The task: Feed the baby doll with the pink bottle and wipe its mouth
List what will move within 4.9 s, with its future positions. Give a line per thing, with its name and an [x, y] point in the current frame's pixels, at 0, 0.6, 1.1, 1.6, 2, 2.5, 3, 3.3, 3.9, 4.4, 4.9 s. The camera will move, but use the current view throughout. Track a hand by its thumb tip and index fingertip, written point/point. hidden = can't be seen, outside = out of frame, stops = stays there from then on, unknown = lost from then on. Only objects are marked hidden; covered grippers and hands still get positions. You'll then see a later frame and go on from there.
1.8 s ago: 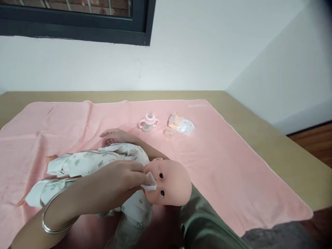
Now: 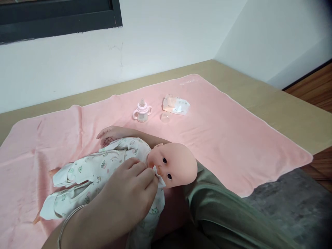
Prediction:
small white wipe: [159, 178] [155, 168] [158, 177] [156, 172] [156, 170] [158, 176] [155, 170] [155, 172] [156, 173] stops
left hand: [154, 180]/[154, 187] [146, 166]/[151, 174] [151, 177]/[151, 189] [146, 172]/[151, 182] [146, 169]/[150, 178] [148, 175]/[149, 190] [144, 167]/[151, 176] [145, 169]/[146, 179] [148, 169]/[144, 183] [150, 174]/[147, 190] [149, 172]/[144, 188]

